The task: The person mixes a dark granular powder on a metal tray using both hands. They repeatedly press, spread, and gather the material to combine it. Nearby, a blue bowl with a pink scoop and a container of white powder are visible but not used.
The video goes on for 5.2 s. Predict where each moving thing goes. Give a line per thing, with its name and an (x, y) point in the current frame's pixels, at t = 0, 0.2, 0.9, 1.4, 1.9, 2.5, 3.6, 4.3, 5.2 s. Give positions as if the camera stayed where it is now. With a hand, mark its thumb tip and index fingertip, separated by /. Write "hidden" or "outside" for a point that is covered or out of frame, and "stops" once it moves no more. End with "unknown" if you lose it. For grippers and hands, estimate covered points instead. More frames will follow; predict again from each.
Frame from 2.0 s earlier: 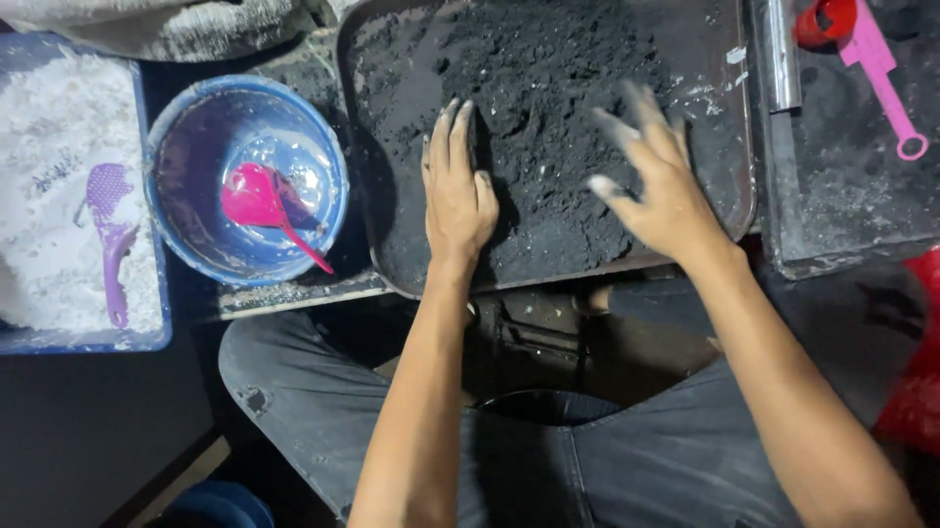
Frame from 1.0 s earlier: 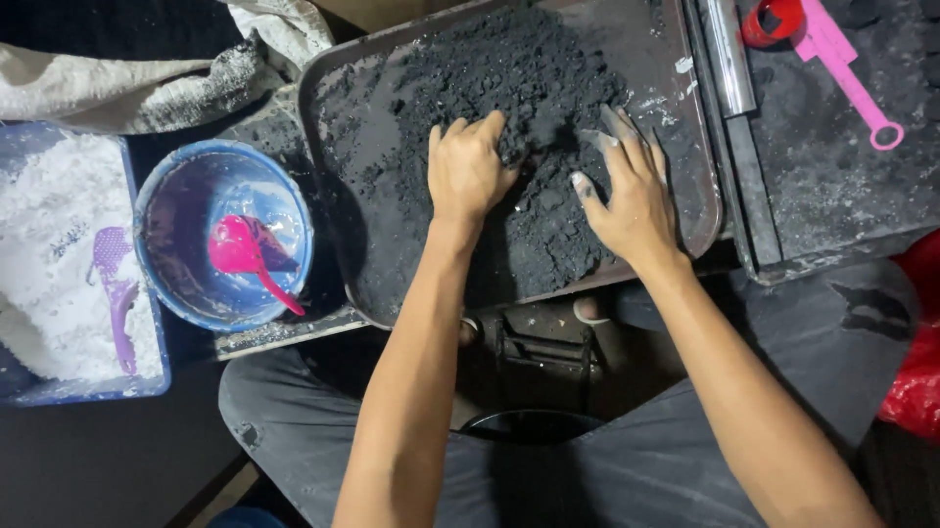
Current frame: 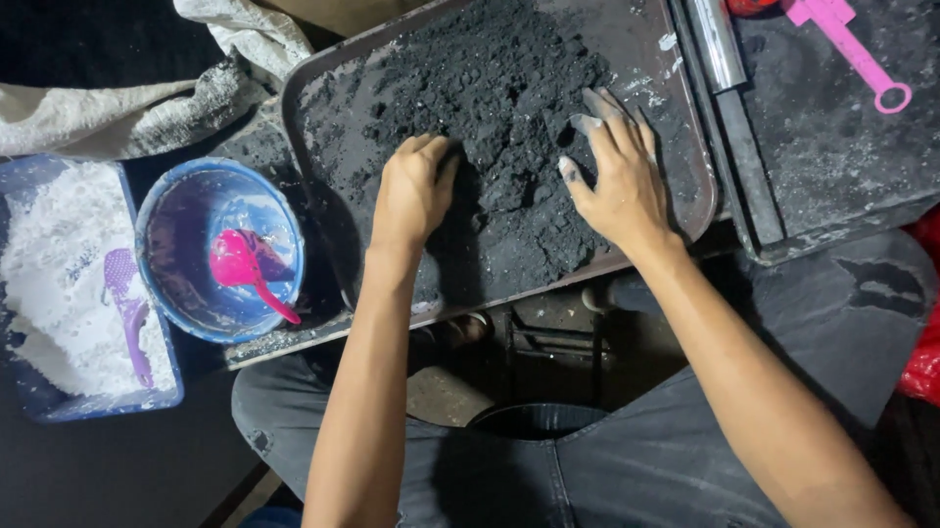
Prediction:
dark granular powder: (496, 135) (496, 135) (486, 123) (483, 134) (472, 132) (452, 144) (444, 143) (440, 140) (450, 141)
left hand: (457, 157)/(454, 154) (456, 155)/(446, 139) (494, 220)/(491, 187) (475, 200)/(468, 203) (424, 195)/(399, 184) (414, 197)/(399, 187) (418, 196)/(400, 186) (411, 193)/(396, 181) (426, 195)/(407, 179)
right hand: (564, 161)/(575, 121) (562, 152)/(571, 126) (512, 191)/(516, 179) (502, 188)/(504, 167) (509, 193)/(517, 186) (476, 74)/(512, 25) (471, 177)/(470, 154) (408, 102)/(407, 108) (456, 83)/(437, 51)

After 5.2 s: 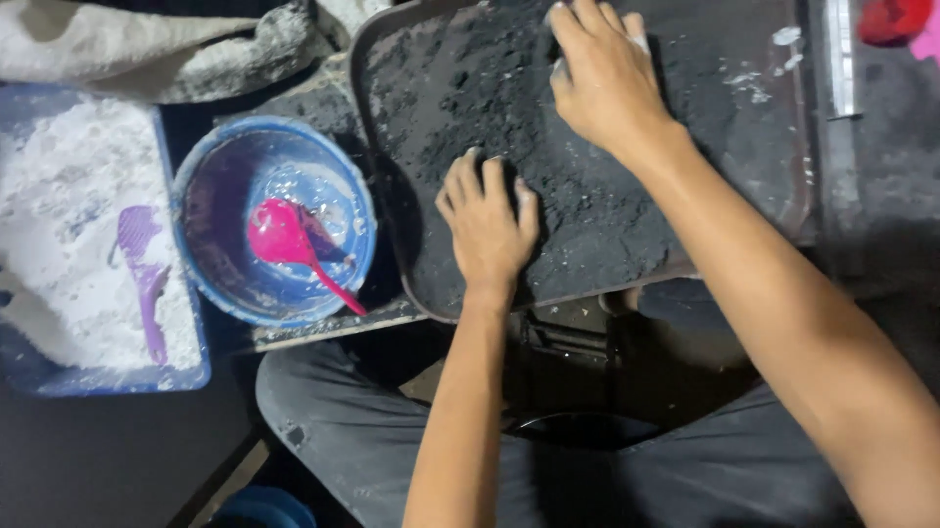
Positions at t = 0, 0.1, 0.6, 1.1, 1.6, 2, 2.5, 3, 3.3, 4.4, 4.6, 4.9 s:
dark granular powder: (551, 129) (555, 124) (561, 118) (556, 125) (557, 119) (556, 121) (537, 122) (536, 117) (547, 123) stops
right hand: (571, 65)/(562, 26) (620, 59)/(617, 30) (552, 102)/(570, 119) (536, 91)/(561, 89) (642, 89)/(656, 49) (621, 79)/(596, 62) (553, 114)/(579, 117) (579, 58)/(600, 66) (598, 183)/(603, 136) unknown

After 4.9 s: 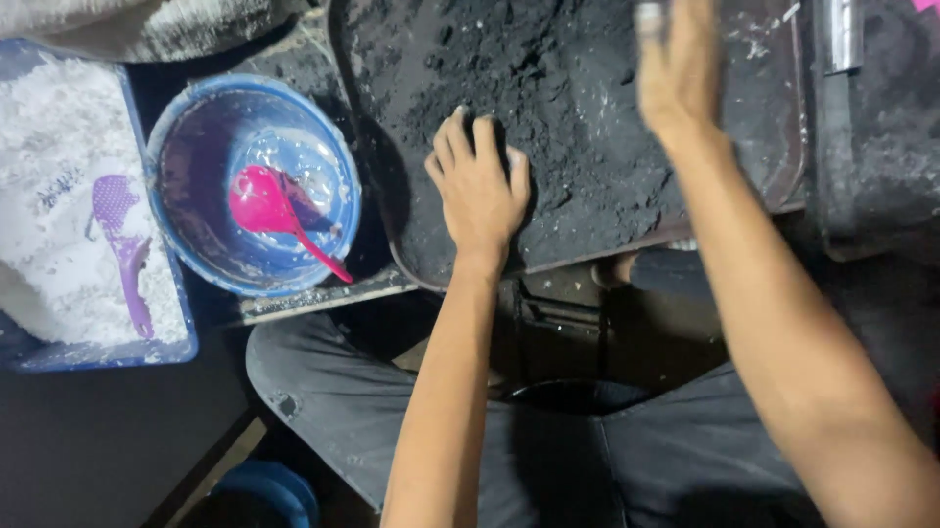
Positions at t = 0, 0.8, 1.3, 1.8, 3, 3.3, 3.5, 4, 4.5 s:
dark granular powder: (532, 85) (528, 77) (532, 82) (555, 76) (546, 73) (549, 63) (544, 72) (536, 72) (550, 59)
left hand: (510, 154)/(490, 131) (511, 157)/(492, 131) (512, 155)/(492, 135) (511, 159)/(493, 135) (500, 155)/(483, 138) (503, 157)/(485, 136) (504, 159)/(486, 137) (505, 158)/(486, 135) (481, 157)/(471, 124)
right hand: (649, 17)/outside (570, 46)/(592, 70) (580, 28)/(590, 11) (535, 86)/(548, 104) (617, 153)/(637, 87) (566, 122)/(591, 90) (584, 106)/(591, 83) (570, 42)/(566, 8) (526, 110)/(520, 104)

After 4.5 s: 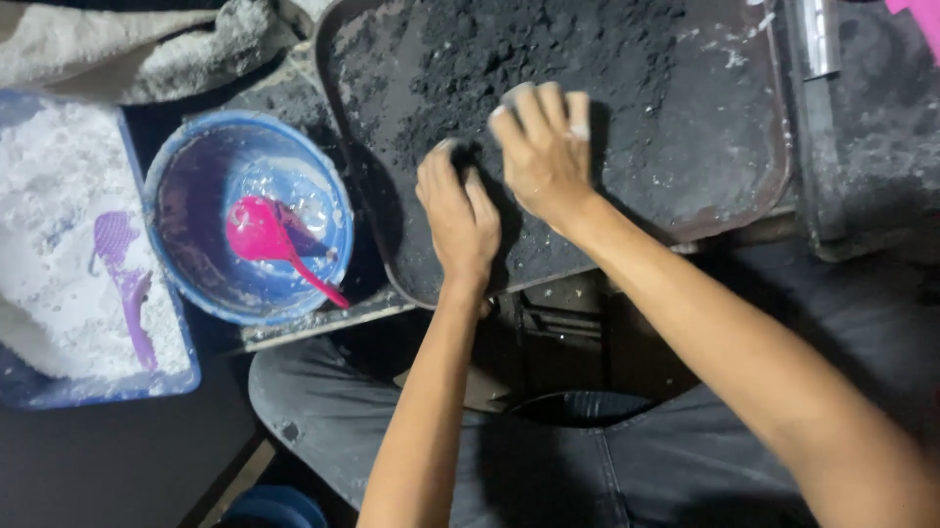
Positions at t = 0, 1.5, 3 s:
dark granular powder: (532, 81) (523, 91) (541, 110)
right hand: (512, 130)/(505, 125) (534, 158)/(504, 100) (660, 254)/(626, 153)

